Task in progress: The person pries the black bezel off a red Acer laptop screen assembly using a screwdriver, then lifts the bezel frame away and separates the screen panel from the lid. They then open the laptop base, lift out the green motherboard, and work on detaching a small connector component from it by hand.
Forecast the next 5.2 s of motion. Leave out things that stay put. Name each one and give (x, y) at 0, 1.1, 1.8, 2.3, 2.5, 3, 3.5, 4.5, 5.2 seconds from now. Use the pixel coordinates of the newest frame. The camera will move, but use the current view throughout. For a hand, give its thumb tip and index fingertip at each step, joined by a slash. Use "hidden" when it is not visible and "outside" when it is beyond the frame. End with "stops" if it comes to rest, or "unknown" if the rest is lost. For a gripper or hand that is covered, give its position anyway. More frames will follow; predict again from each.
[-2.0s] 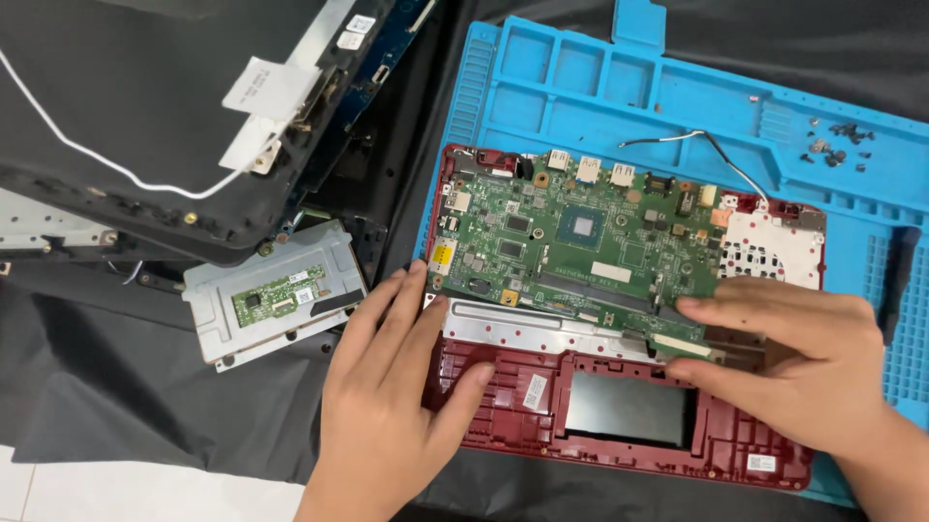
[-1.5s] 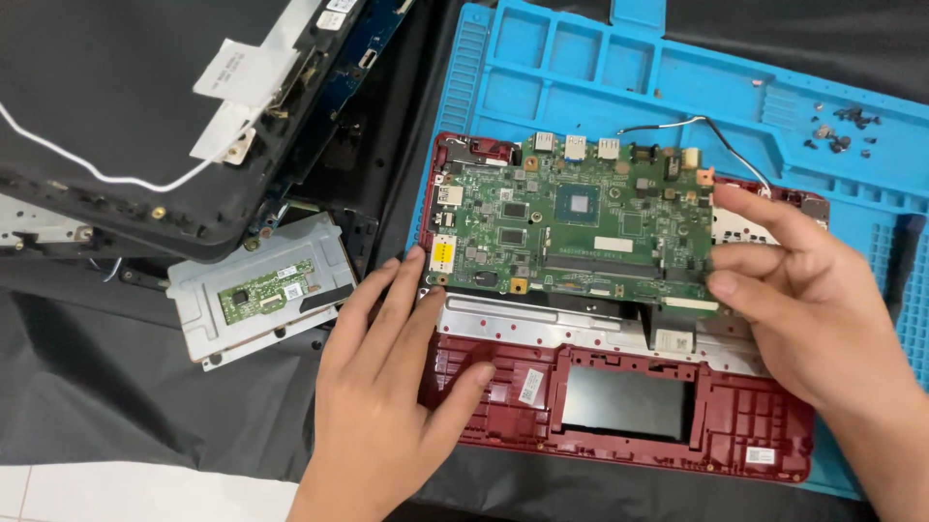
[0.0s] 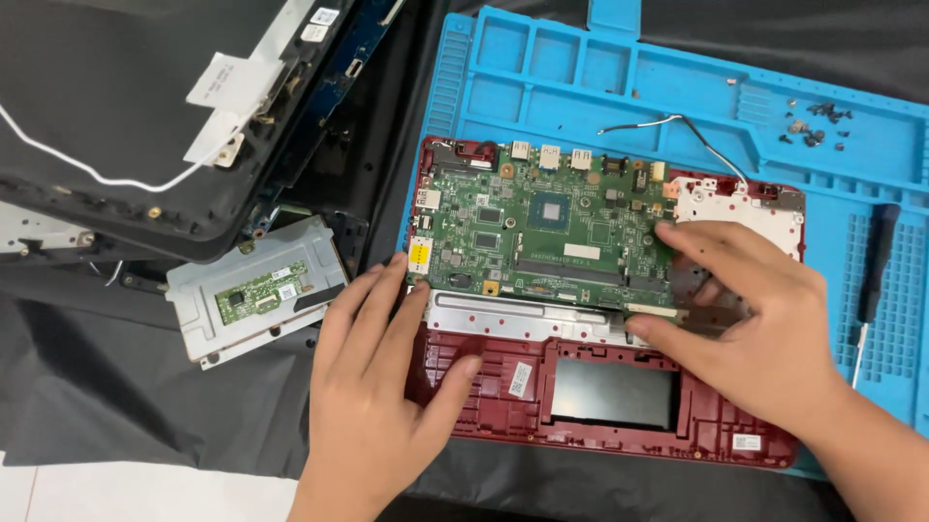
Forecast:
green laptop motherboard: (546, 232) (570, 230) (558, 231) (556, 235) (555, 234) (544, 240) (542, 231) (554, 230) (557, 230)
small black cable connector: (464, 157) hidden (508, 155) (505, 147) (503, 144) (497, 134) (515, 112) (481, 140) (485, 142)
left hand: (469, 357)/(416, 288) (502, 142)/(530, 135) (487, 140)/(512, 131) (501, 161)/(501, 145) (493, 125)/(486, 118) (481, 114)/(472, 115) (448, 124)/(466, 89) (459, 156)/(463, 160) (469, 165)/(472, 151)
right hand: (642, 319)/(662, 226) (649, 319)/(674, 241) (641, 322)/(661, 239) (632, 321)/(662, 242) (638, 324)/(670, 247) (513, 166)/(511, 90) (495, 136)/(488, 108) (508, 134)/(499, 132) (502, 118)/(500, 137)

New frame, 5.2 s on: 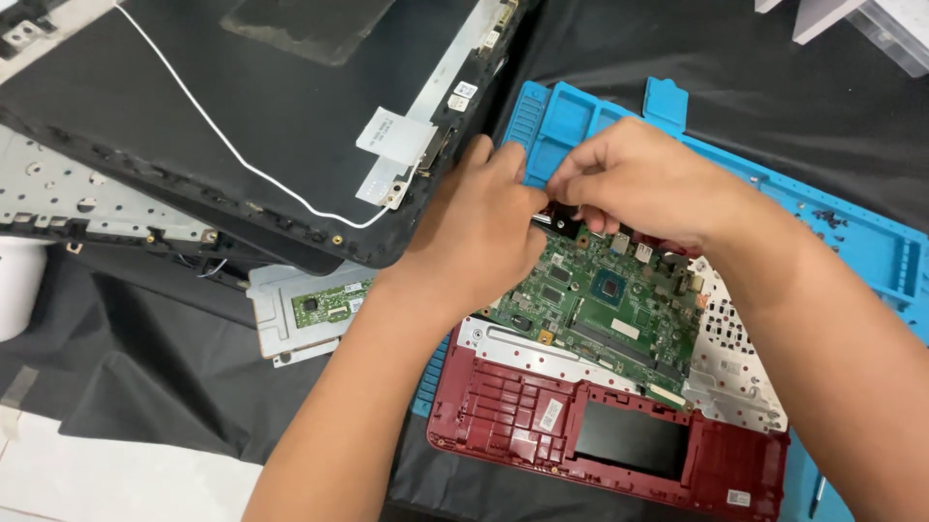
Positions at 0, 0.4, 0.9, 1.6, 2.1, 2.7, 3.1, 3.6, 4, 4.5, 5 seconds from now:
left hand: (530, 228)/(533, 216) (531, 229)/(537, 209) (534, 230)/(532, 219) (531, 221)/(540, 209) (541, 227)/(538, 210) (527, 225)/(538, 204) (538, 228)/(533, 216) (536, 219)/(534, 212) (555, 241)/(530, 212) (545, 239)/(534, 225) (532, 222)/(529, 223)
right hand: (563, 192)/(556, 207) (575, 225)/(558, 211) (584, 211)/(558, 210) (573, 221)/(549, 213) (566, 234)/(561, 205) (564, 208)/(556, 187) (579, 218)/(556, 208) (568, 202)/(558, 213) (581, 231)/(548, 209) (571, 226)/(558, 212) (581, 217)/(560, 207)

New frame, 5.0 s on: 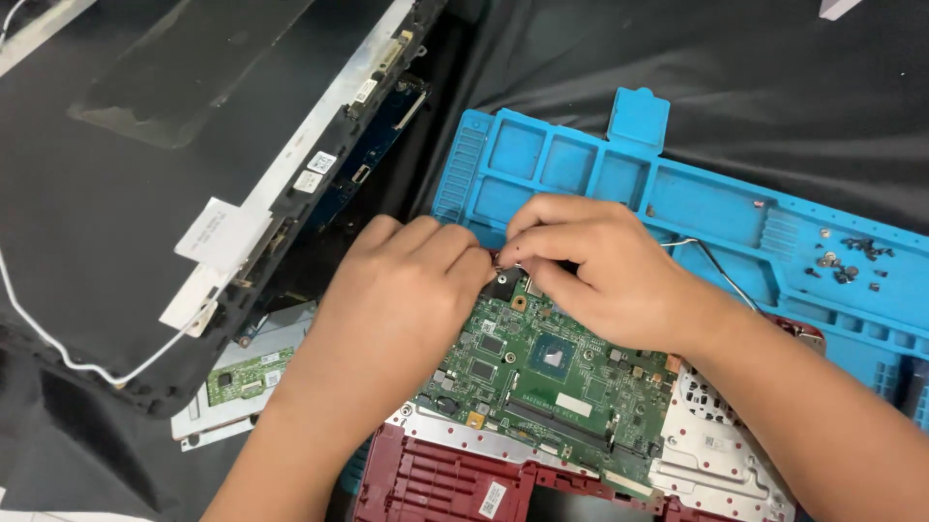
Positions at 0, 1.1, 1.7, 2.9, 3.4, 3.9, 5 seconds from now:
left hand: (463, 289)/(462, 288) (487, 251)/(480, 250) (464, 259)/(460, 251) (459, 272)/(467, 261) (456, 268)/(462, 260) (446, 282)/(459, 274) (441, 270)/(460, 259)
right hand: (531, 268)/(504, 260) (504, 277)/(508, 257) (519, 277)/(493, 260) (513, 281)/(497, 255) (523, 278)/(493, 264) (511, 287)/(497, 261) (516, 305)/(494, 267)

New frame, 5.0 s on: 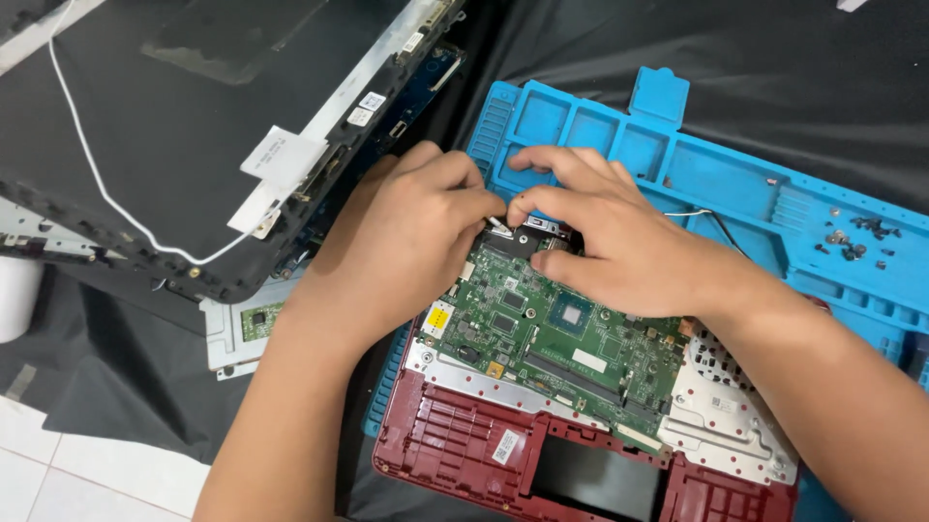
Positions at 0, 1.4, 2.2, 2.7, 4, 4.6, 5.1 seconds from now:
green laptop motherboard: (560, 331) (541, 311) (534, 297) (532, 298) (515, 298) (529, 290) (534, 292)
small black cable connector: (524, 226) (496, 225) (480, 224) (478, 226) (466, 221) stops
left hand: (473, 226)/(492, 215) (460, 213)/(479, 201) (467, 229)/(470, 224) (446, 213)/(461, 218) (425, 281)/(407, 177) (426, 268)/(407, 225) (406, 215)/(413, 197)
right hand: (541, 266)/(522, 229) (545, 375)/(536, 353) (541, 367)/(541, 349) (537, 357)/(540, 331) (480, 350)/(477, 284) (531, 374)/(530, 287) (547, 353)/(560, 305)

